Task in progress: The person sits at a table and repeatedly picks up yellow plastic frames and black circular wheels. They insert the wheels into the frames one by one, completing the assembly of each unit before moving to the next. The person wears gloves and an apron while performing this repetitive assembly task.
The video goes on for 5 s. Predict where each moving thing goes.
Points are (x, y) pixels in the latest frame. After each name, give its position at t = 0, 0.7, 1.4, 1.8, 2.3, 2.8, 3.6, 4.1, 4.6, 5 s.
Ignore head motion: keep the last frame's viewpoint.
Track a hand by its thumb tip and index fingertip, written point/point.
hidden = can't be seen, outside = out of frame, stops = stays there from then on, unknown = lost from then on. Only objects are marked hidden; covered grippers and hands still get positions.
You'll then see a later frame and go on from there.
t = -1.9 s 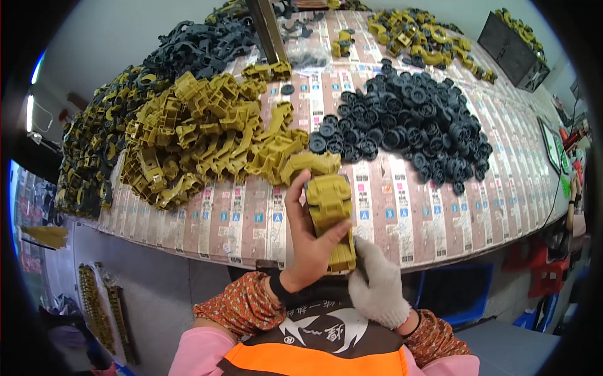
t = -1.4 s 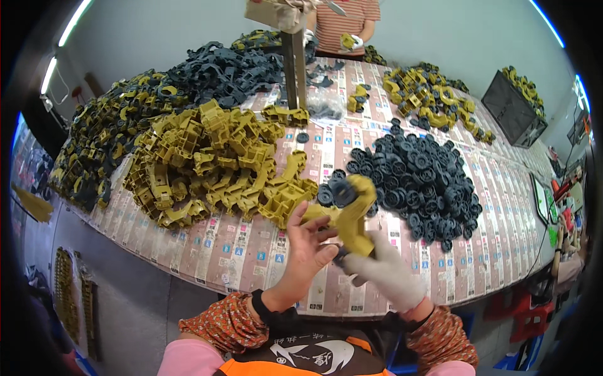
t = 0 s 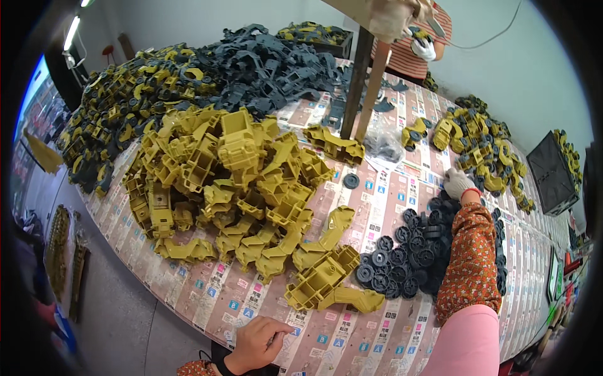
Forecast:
yellow plastic toy car frame: (322, 277) (322, 277) (301, 276) (284, 327) (312, 355) (319, 366) (335, 368) (322, 351) (316, 343) (317, 345)
black plastic wheel: hidden hidden hidden (424, 302) (378, 336) (354, 352) (351, 336) (349, 325) (332, 312) (332, 314)
black plastic wheel: hidden hidden hidden hidden hidden hidden hidden hidden (400, 310) (344, 360)
left hand: (283, 329)/(288, 328) (286, 308)/(295, 300) (301, 293)/(304, 250) (286, 325)/(308, 308) (315, 344)/(327, 332) (328, 363)/(330, 338) (341, 375)/(331, 347) (332, 347)/(332, 324) (322, 339)/(325, 317) (324, 342)/(324, 324)
right hand: (447, 183)/(449, 175) (440, 223)/(428, 211) (425, 287)/(426, 283) (419, 307)/(422, 304) (380, 345)/(382, 331) (361, 360)/(360, 338) (354, 373)/(365, 352) (410, 298)/(415, 284) (403, 314)/(407, 308) (348, 365)/(350, 355)

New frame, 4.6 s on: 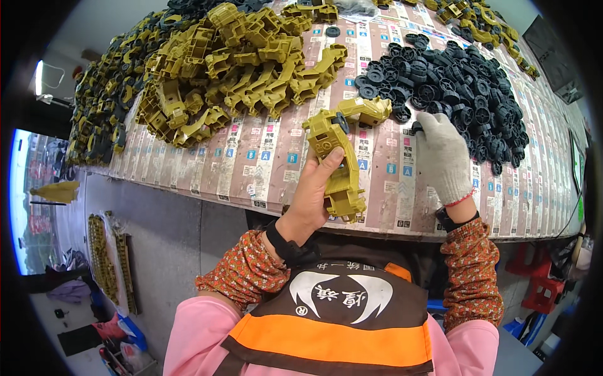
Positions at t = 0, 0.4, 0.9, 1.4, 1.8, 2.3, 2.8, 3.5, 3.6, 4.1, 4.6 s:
yellow plastic toy car frame: (336, 166) (338, 164) (345, 167) (356, 175) (380, 182) (390, 180) (349, 183) (369, 195) (374, 195) (364, 190) (343, 173)
black plastic wheel: (342, 122) (342, 121) (355, 122) hidden hidden hidden hidden hidden hidden hidden hidden
black plastic wheel: (417, 128) (372, 184) (377, 190) hidden hidden hidden hidden (351, 170) (355, 175) (350, 160) hidden
black plastic wheel: hidden (429, 142) (429, 142) (429, 142) (429, 142) (429, 142) (429, 145) (397, 170) (397, 176) (384, 166) (354, 143)
left hand: (339, 150)/(340, 137) (341, 152)/(339, 140) (353, 164)/(342, 144) (363, 181)/(346, 150) (379, 196)/(374, 158) (351, 170)/(356, 140) (353, 162)/(347, 141) (379, 193)/(361, 147) (381, 198)/(364, 149) (372, 183)/(360, 142) (346, 159)/(336, 138)
right hand: (422, 132)/(424, 124) (378, 190)/(377, 178) (382, 201)/(381, 181) (378, 217)/(373, 196) (407, 197)/(403, 178) (413, 202)/(410, 195) (428, 144)/(436, 138) (393, 187)/(394, 164) (394, 191)/(394, 168) (410, 136)/(411, 137) (402, 130)/(409, 122)

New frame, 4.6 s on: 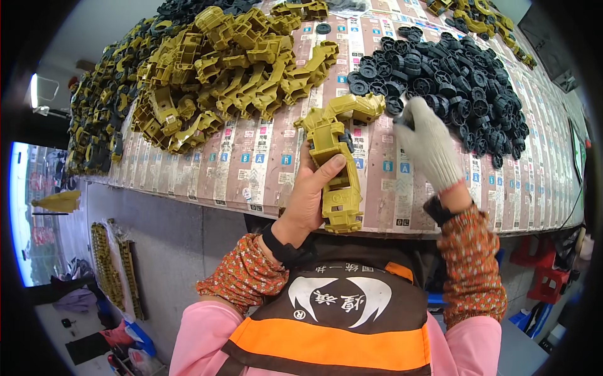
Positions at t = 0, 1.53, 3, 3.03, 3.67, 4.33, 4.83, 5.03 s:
yellow plastic toy car frame: (336, 175) (336, 170) outside outside outside stops
yellow plastic toy car frame: (345, 106) (345, 106) (345, 106) (345, 106) (331, 148) (319, 182) (343, 198) (347, 199)
black plastic wheel: (403, 121) (374, 199) hidden hidden hidden hidden hidden hidden
black plastic wheel: hidden hidden hidden hidden hidden (397, 129) (370, 161) (370, 173)
left hand: (342, 159)/(330, 136) (347, 156)/(314, 124) (278, 135)/(277, 119) (278, 136)/(277, 120) (339, 146)/(331, 112) (309, 150)/(332, 150) (352, 184)/(341, 154) (360, 192)/(341, 154)
right hand: (399, 125)/(406, 117) (376, 213)/(376, 190) (402, 3)/(405, 5) (391, 10)/(394, 9) (384, 111)/(377, 89) (395, 131)/(397, 112) (372, 172)/(375, 159) (375, 182)/(374, 167)

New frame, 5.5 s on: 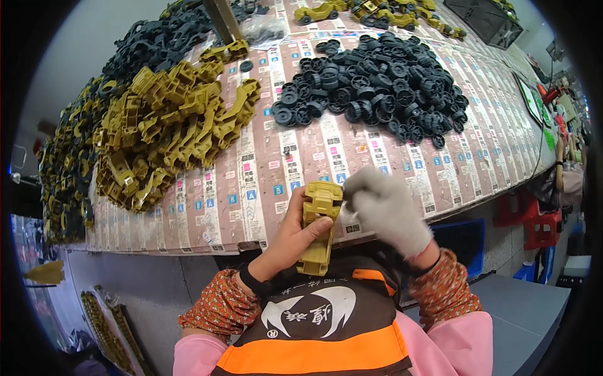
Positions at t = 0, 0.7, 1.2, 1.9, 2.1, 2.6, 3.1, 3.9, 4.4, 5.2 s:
yellow plastic toy car frame: (318, 227) (322, 218) (307, 211) (287, 207) (285, 205) (284, 205) (285, 205) (307, 212) (331, 203) (304, 233)
black plastic wheel: hidden hidden (310, 169) (284, 164) (282, 162) (278, 163) (279, 163) (323, 184) hidden hidden
black plastic wheel: hidden hidden hidden (331, 199) (323, 218) (323, 217) (321, 217) hidden hidden (292, 205)
left hand: (330, 219)/(318, 188) (330, 196)/(318, 179) (304, 187)/(301, 177) (274, 185)/(287, 178) (278, 186)/(282, 176) (282, 191)/(274, 177) (285, 191)/(274, 175) (321, 213)/(295, 170) (262, 194)/(288, 171) (278, 198)/(299, 177)
right hand: (359, 200)/(350, 188) (405, 153)/(411, 126) (381, 156)/(374, 139) (335, 206)/(331, 193) (327, 225)/(322, 207) (332, 224)/(323, 209) (330, 227)/(322, 215) (343, 241)/(332, 230) (368, 207)/(362, 199) (364, 191)/(362, 177)

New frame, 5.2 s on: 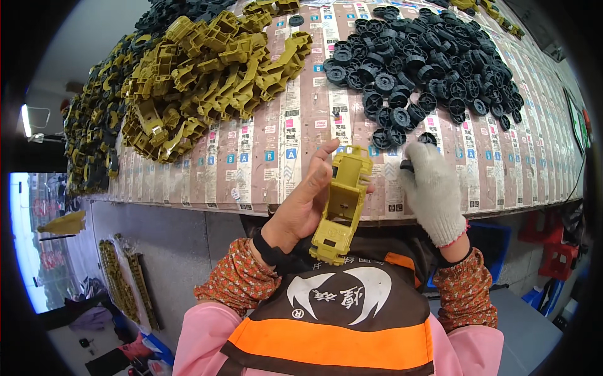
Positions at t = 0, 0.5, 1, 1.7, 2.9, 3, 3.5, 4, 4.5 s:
yellow plastic toy car frame: (342, 204) (348, 213) (356, 215) (364, 217) (329, 176) (329, 176) (332, 177) (352, 105) outside
black plastic wheel: (334, 171) (337, 177) hidden hidden (295, 155) (295, 155) (308, 120) (321, 86) hidden
black plastic wheel: (408, 166) (382, 182) (384, 199) hidden (334, 140) (334, 140) hidden hidden hidden
black plastic wheel: (427, 140) (427, 140) (427, 140) (427, 140) (368, 203) (368, 203) hidden hidden hidden
left hand: (321, 162)/(344, 142) (368, 202)/(349, 149) (374, 218)/(363, 161) (377, 224)/(377, 164) (344, 164)/(294, 120) (344, 164)/(294, 120) (356, 180)/(289, 129) (348, 114)/(292, 72) (260, 117)/(252, 99)
right hand: (411, 169)/(411, 153) (383, 191)/(386, 173) (390, 205)/(384, 184) (406, 203)/(394, 192) (371, 216)/(371, 191) (371, 216)/(371, 192) (373, 222)/(365, 196) (343, 156)/(358, 128) outside

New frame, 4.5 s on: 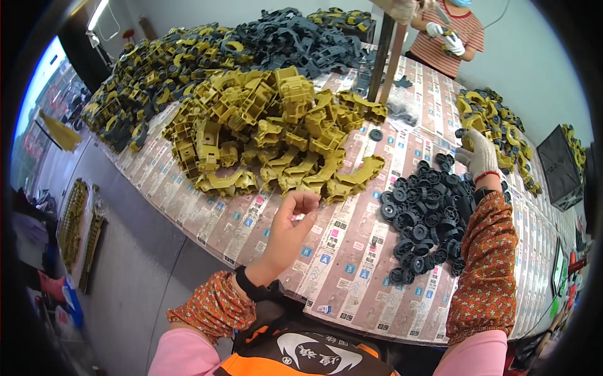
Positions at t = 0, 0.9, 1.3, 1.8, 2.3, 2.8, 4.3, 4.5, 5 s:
yellow plastic toy car frame: (472, 132) (451, 136) (451, 136) (451, 136) (451, 136) (451, 136) hidden hidden hidden
yellow plastic toy car frame: (356, 179) (341, 207) (331, 253) (347, 273) (339, 289) (322, 299) (333, 298) (327, 292) (328, 282)
black plastic wheel: hidden hidden (413, 209) (385, 266) (374, 286) (363, 293) (361, 280) (354, 271) (344, 255)
black plastic wheel: hidden hidden hidden hidden (397, 278) (397, 278) (393, 279) (395, 282) (355, 309)
left hand: (318, 218)/(319, 198) (338, 192)/(348, 182) (329, 237)/(343, 235) (353, 297)/(355, 249) (318, 290)/(317, 261) (331, 284)/(337, 277) (344, 290)/(346, 273) (338, 284)/(342, 272) (338, 275)/(336, 262)
right hand: (467, 128)/(462, 132) (435, 179)/(434, 172) (415, 217)/(417, 211) (388, 269)/(385, 259) (374, 291)/(375, 284) (362, 299)/(364, 287) (403, 282)/(400, 269) (401, 281)/(401, 272) (353, 315)/(360, 299)

